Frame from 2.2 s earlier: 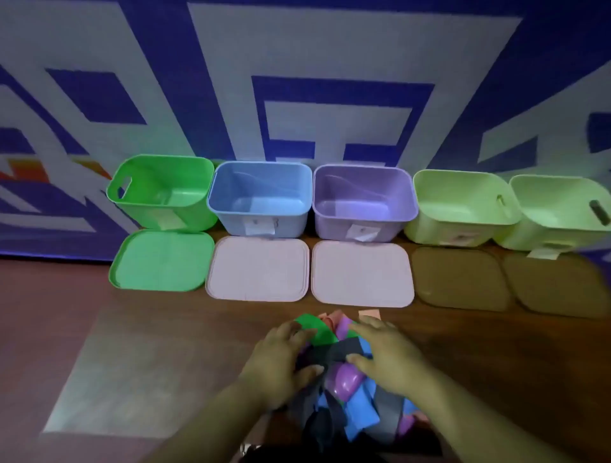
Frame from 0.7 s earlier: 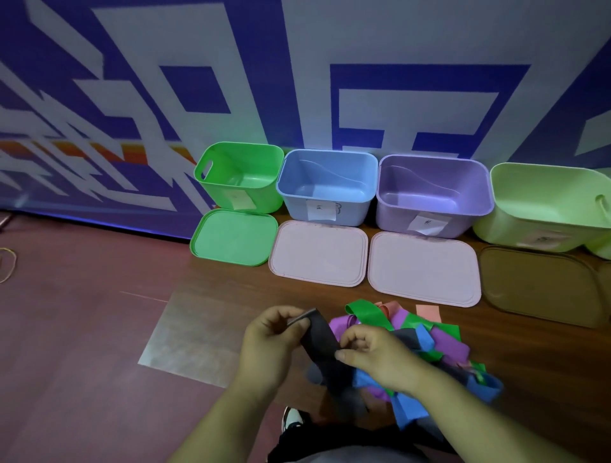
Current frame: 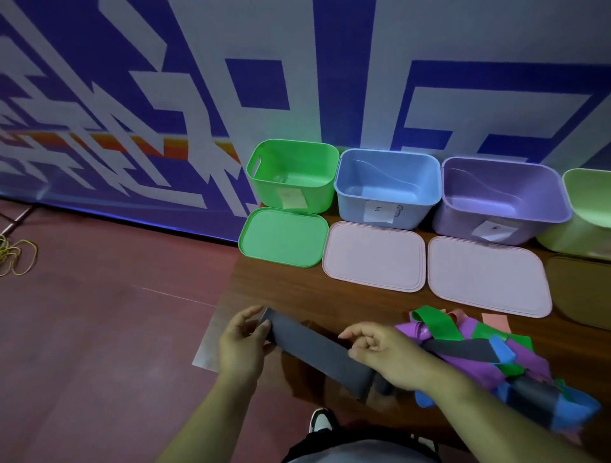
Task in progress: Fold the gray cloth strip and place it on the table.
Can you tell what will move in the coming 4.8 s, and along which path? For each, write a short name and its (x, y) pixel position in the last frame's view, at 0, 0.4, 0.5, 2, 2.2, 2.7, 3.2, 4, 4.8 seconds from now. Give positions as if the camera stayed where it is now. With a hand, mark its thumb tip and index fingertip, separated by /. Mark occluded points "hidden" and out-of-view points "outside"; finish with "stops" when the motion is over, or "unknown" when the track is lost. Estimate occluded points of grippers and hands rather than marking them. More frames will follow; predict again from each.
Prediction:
gray cloth strip: (320, 353) (300, 329) (308, 329) (295, 297) stops
gray cloth strip: (461, 350) (461, 350) (461, 350) (461, 350) (463, 347) (455, 351) (446, 349) (387, 349) (298, 306)
left hand: (264, 322)/(262, 307) (247, 298)/(244, 286) (241, 296)/(240, 283) (360, 334)/(350, 305) (425, 364)/(418, 331) (415, 374)/(426, 348) (420, 360)/(432, 351) (343, 368)/(358, 354) (252, 292)/(253, 284)
right hand: (348, 350)/(339, 337) (334, 343)/(323, 322) (332, 333)/(322, 315) (461, 355)/(457, 332) (490, 363)/(483, 342) (488, 366)/(471, 345) (486, 361)/(472, 347) (435, 312)/(422, 311) (342, 303)/(336, 298)

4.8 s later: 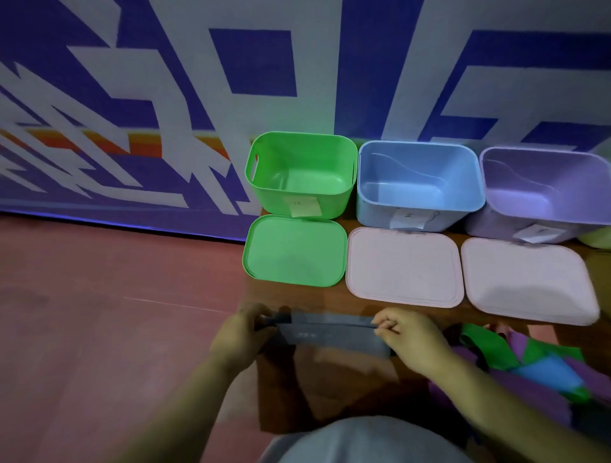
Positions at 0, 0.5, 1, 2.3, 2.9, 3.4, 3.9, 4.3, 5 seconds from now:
gray cloth strip: (327, 337) (332, 326) (329, 327) (329, 327) (329, 327) (329, 327) (329, 327) (329, 327) hidden
gray cloth strip: hidden hidden outside outside outside (599, 399) (487, 366) (406, 349) (322, 321)
blue cloth strip: hidden hidden outside outside outside outside (602, 429) (521, 402) (423, 362)
left hand: (273, 328)/(272, 318) (280, 319)/(281, 299) (379, 354)/(376, 329) outside/(601, 408) (610, 419)/outside (565, 376)/(596, 374) (453, 340)/(466, 342) (355, 329)/(366, 330) (272, 302)/(280, 305)
right hand: (381, 333)/(374, 330) (385, 318)/(383, 311) (482, 370)/(475, 353) outside outside (608, 391)/(594, 379) (518, 368)/(500, 350) (454, 348)/(436, 338) (371, 318)/(363, 307)

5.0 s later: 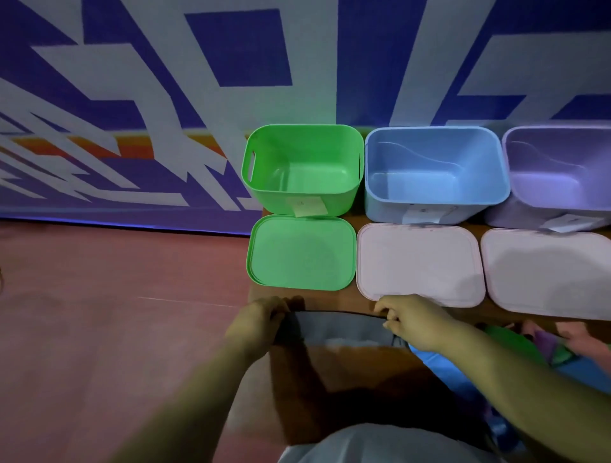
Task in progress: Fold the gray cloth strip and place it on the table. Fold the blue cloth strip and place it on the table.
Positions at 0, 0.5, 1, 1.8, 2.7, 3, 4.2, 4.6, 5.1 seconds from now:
gray cloth strip: (334, 328) (339, 329) (315, 326) stops
blue cloth strip: (445, 370) (440, 366) (447, 367) (585, 391) (555, 390) (516, 388) outside outside outside
left hand: (280, 312)/(289, 314) (285, 318)/(285, 300) (365, 365)/(357, 337) (543, 385)/(537, 359) (510, 383)/(529, 374) (473, 370)/(501, 370) (601, 352)/outside outside outside
right hand: (386, 323)/(377, 311) (399, 319)/(393, 305) (441, 349)/(422, 335) outside outside (580, 402)/(571, 383) outside outside outside

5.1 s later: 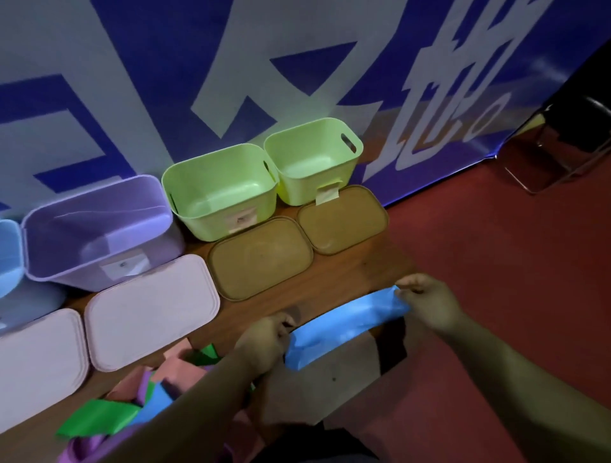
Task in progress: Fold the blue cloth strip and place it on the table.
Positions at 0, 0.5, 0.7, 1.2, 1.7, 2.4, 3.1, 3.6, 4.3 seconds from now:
blue cloth strip: (344, 325) (369, 312) (372, 310) (370, 293) (366, 302) (361, 314) stops
blue cloth strip: (153, 405) (153, 405) (153, 405) (153, 405) (153, 405) (153, 405) (142, 409) (97, 391) (66, 372)
left hand: (284, 334)/(297, 329) (323, 330)/(323, 321) (341, 344)/(331, 319) (312, 297)/(311, 291) (288, 327)/(283, 314) (140, 427)/(135, 394) (86, 458)/(93, 425) (95, 422)/(104, 406) (80, 395)/(74, 369)
right hand: (400, 295)/(399, 289) (406, 289)/(407, 287) (409, 292)/(410, 288) (419, 293)/(420, 291) (400, 303)/(410, 291) (231, 382)/(227, 353) (156, 398)/(141, 388) (82, 376)/(50, 369) (83, 325)/(51, 321)

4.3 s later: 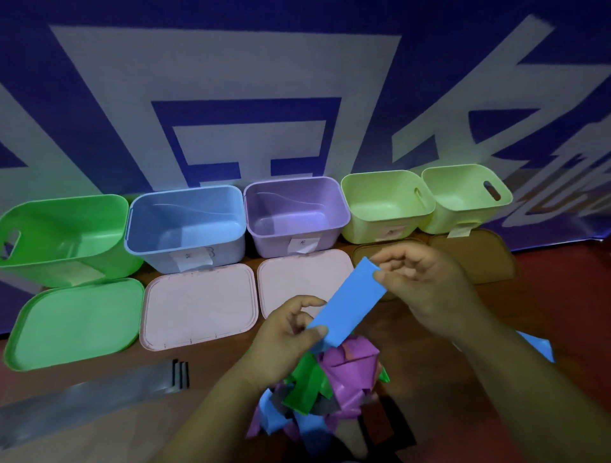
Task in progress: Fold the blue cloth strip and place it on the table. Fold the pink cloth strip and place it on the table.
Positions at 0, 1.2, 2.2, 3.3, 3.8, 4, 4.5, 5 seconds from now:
blue cloth strip: (348, 304) (520, 330) (511, 337) stops
purple cloth strip: (350, 370) hidden (364, 365) (379, 329) (420, 353) (435, 360) (435, 356) (428, 346)
left hand: (324, 327)/(327, 306) (477, 318)/(485, 313) (337, 359)/(336, 336) (344, 335)/(349, 330) (365, 344)/(375, 338) (383, 330)/(390, 324) (409, 326)/(411, 309) (352, 354)/(341, 325)
right hand: (374, 274)/(372, 264) (575, 342)/(572, 333) (404, 354)/(396, 335) (420, 317)/(418, 306) (485, 348)/(486, 338) (495, 377)/(495, 370) (494, 391)/(490, 378) (409, 367)/(403, 353)

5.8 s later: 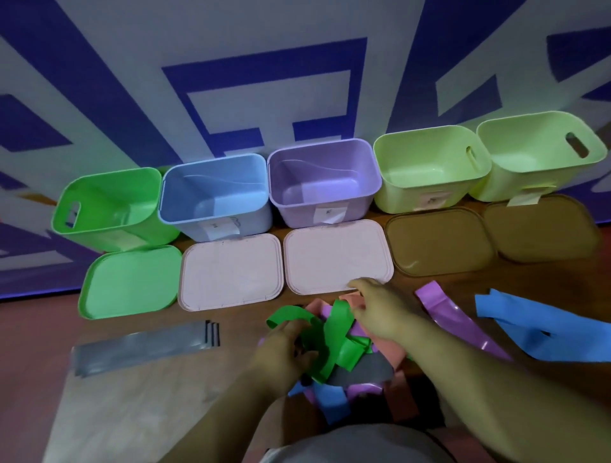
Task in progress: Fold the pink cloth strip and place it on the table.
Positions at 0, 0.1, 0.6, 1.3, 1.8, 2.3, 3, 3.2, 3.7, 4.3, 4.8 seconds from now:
pink cloth strip: (390, 351) (390, 352) (385, 353) (415, 330) (380, 330) (285, 372) (185, 389) (195, 385) (158, 400) (158, 400) hidden
left hand: (314, 355)/(312, 328) (313, 360)/(315, 337) (330, 349)/(325, 321) (380, 338)/(382, 320) (340, 385)/(340, 358) (208, 442)/(211, 440) (58, 449)/(66, 433) (80, 448)/(90, 416) (198, 391)/(207, 355) (324, 316)/(322, 299) (366, 302)/(368, 288)
right hand: (353, 306)/(349, 287) (351, 313)/(344, 299) (373, 308)/(363, 292) (440, 302)/(443, 291) (421, 298)/(426, 291) (329, 348)/(322, 346) (188, 389)/(176, 389) (199, 386)/(196, 372) (283, 374)/(276, 359) (399, 347)/(395, 338) (400, 347)/(403, 339)

